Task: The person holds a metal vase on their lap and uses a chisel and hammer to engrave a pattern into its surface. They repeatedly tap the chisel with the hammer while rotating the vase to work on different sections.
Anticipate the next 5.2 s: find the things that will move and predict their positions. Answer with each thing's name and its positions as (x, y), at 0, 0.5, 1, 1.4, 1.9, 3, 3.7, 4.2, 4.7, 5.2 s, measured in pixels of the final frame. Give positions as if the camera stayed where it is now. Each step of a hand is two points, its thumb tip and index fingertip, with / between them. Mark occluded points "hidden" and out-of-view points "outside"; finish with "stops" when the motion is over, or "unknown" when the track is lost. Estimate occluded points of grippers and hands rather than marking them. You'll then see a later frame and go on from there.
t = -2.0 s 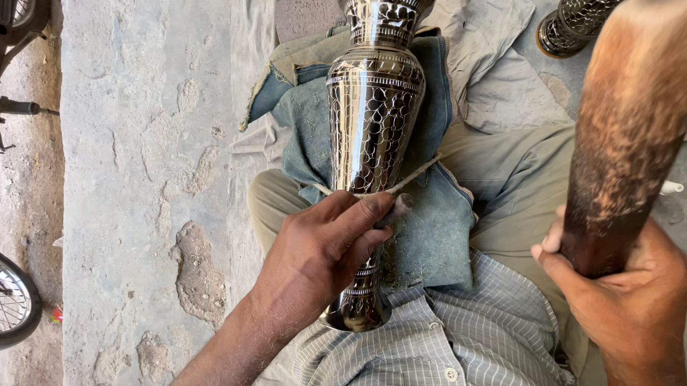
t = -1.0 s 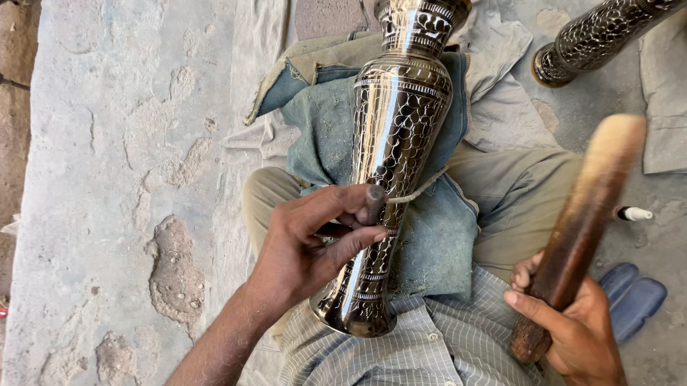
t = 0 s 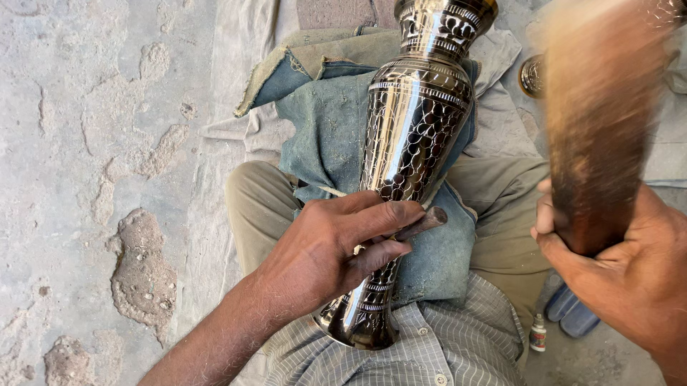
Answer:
small steel chisel: (419, 225) (414, 226) (421, 226) (422, 225) (421, 222) (412, 221) (415, 219) (387, 226) (385, 222) (393, 229)
wooden mallet stick: (596, 134) (503, 214) (563, 198) (561, 207) (666, 164) (678, 203) (625, 173) (609, 184) (536, 152) (477, 165)
left hand: (402, 254)/(416, 214) (410, 249)/(426, 208) (410, 251)/(431, 206) (409, 250)/(430, 209) (407, 248)/(427, 205) (404, 247)/(423, 203) (408, 246)/(429, 203) (391, 259)/(387, 216) (387, 254)/(379, 208) (395, 260)/(392, 214)
right hand: (541, 222)/(551, 178) (536, 247)/(535, 210) (575, 259)/(584, 230) (577, 266)/(583, 235) (577, 235)/(593, 201) (592, 239)/(603, 226) (597, 238)/(612, 212) (547, 264)/(556, 238) (580, 194)/(566, 176) (553, 224)/(551, 163)

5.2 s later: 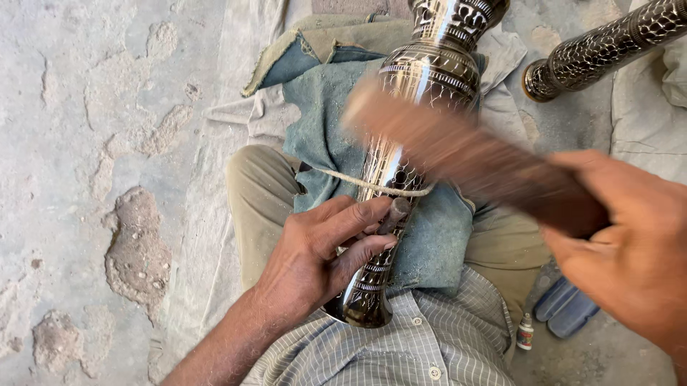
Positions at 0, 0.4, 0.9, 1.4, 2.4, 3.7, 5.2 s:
wooden mallet stick: (478, 161) (473, 151) (457, 192) (512, 210) (553, 172) (625, 136) (633, 180)
left hand: (392, 249)/(391, 203) (395, 250)/(398, 208) (396, 253)/(401, 207) (395, 248)/(404, 202) (394, 245)/(403, 206) (398, 247)/(410, 205) (393, 251)/(411, 201)
right hand: (548, 222)/(550, 163) (535, 221)/(527, 173) (534, 238)/(525, 195) (577, 238)/(559, 208) (581, 227)/(591, 204) (583, 227)/(593, 202) (556, 262)/(567, 241)

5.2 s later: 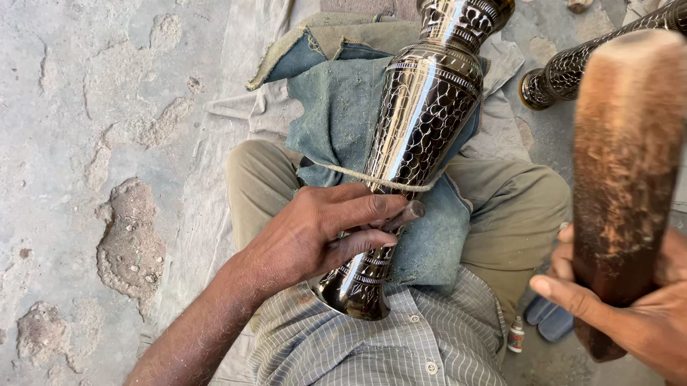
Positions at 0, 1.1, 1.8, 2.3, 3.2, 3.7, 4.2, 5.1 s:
small steel chisel: (400, 219) (411, 219) (401, 233) (411, 229) (412, 226) (396, 206) (408, 217) (415, 219)
wooden mallet stick: (623, 188) (529, 230) (501, 259) (577, 228) (594, 221) (603, 213) (489, 204) (579, 154)
left hand: (392, 247)/(410, 199) (403, 245)/(421, 205) (395, 252)/(418, 215) (397, 252)/(415, 215) (400, 249)/(423, 213) (393, 234)/(402, 197) (401, 239)/(421, 200) (401, 245)/(417, 206)
right hand: (547, 265)/(559, 245) (525, 291)/(553, 261) (526, 305)/(539, 267) (518, 300)/(534, 269) (516, 294)/(532, 276) (531, 288)/(550, 247) (537, 260)/(535, 217) (518, 249)/(529, 211)

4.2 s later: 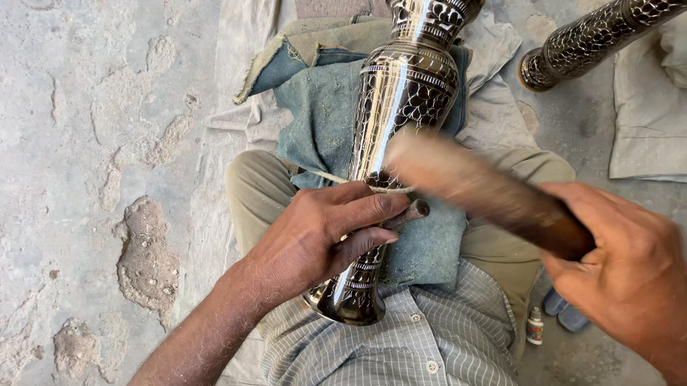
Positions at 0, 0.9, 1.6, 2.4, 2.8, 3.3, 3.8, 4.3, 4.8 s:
small steel chisel: (403, 217) (411, 218) (411, 216) (413, 217) (412, 215) (412, 219) (415, 216) (418, 213) (412, 216)
wooden mallet stick: (492, 195) (581, 136) (634, 171) (616, 168) (569, 187) (527, 214) (595, 176) (550, 198) (558, 193)
right hand: (546, 250)/(541, 205) (524, 239)/(532, 200) (551, 251)/(566, 215) (572, 248)/(577, 220) (570, 247)/(578, 214) (567, 241)/(575, 219) (573, 243)/(584, 208) (567, 236)/(577, 203) (579, 237)/(591, 213)

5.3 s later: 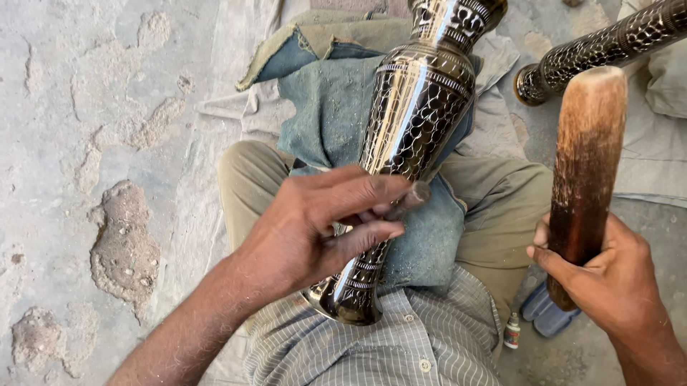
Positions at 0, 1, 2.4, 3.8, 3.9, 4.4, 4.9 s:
small steel chisel: (404, 205) (402, 211) (277, 243) (394, 187) (396, 191) (405, 193) (413, 201)
wooden mallet stick: (583, 182) (621, 193) hidden (637, 216) (650, 224) (636, 248) (647, 248)
left hand: (399, 234)/(415, 191) (399, 239)/(410, 204) (302, 256)/(291, 240) (389, 220)/(398, 170) (394, 219)/(399, 174) (396, 221)/(411, 180) (403, 226)/(422, 187)
right hand: (534, 246)/(544, 225) (543, 251)/(567, 220) (375, 300)/(382, 244) (547, 264)/(595, 203) (570, 240)/(617, 201) (614, 247)/(657, 191) (579, 242)/(620, 208)

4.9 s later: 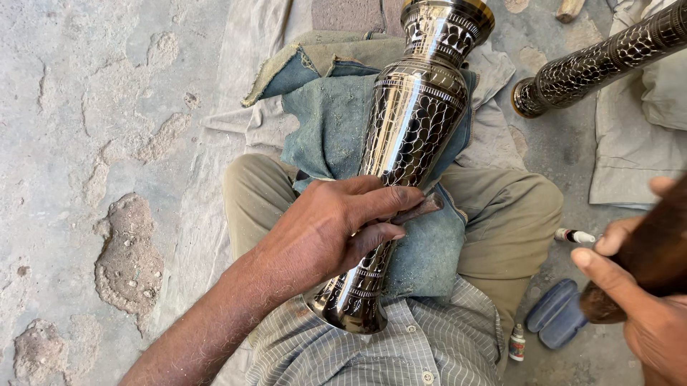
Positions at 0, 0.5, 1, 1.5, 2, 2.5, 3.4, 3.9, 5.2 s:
small steel chisel: (413, 211) (377, 185) (402, 193) (403, 193) (407, 196) (327, 218) (400, 239) (466, 342) (331, 232)
wooden mallet stick: (649, 257) (636, 247) (665, 261) (647, 246) (647, 243) (522, 243) (477, 272) (477, 272) (467, 278)
left hand: (404, 236)/(422, 198) (378, 219)/(383, 170) (395, 229)/(404, 180) (398, 226)/(410, 178) (396, 227)/(407, 184) (355, 240)/(342, 199) (409, 247)/(402, 218) (464, 379)/(448, 356) (355, 245)/(338, 228)
right hand: (581, 252)/(621, 218) (576, 259)/(619, 216) (604, 240)/(639, 201) (577, 242)/(615, 202) (597, 216)/(630, 180) (499, 267)/(514, 237) (411, 328)/(431, 302) (493, 265)/(494, 253) (469, 264)/(481, 247)

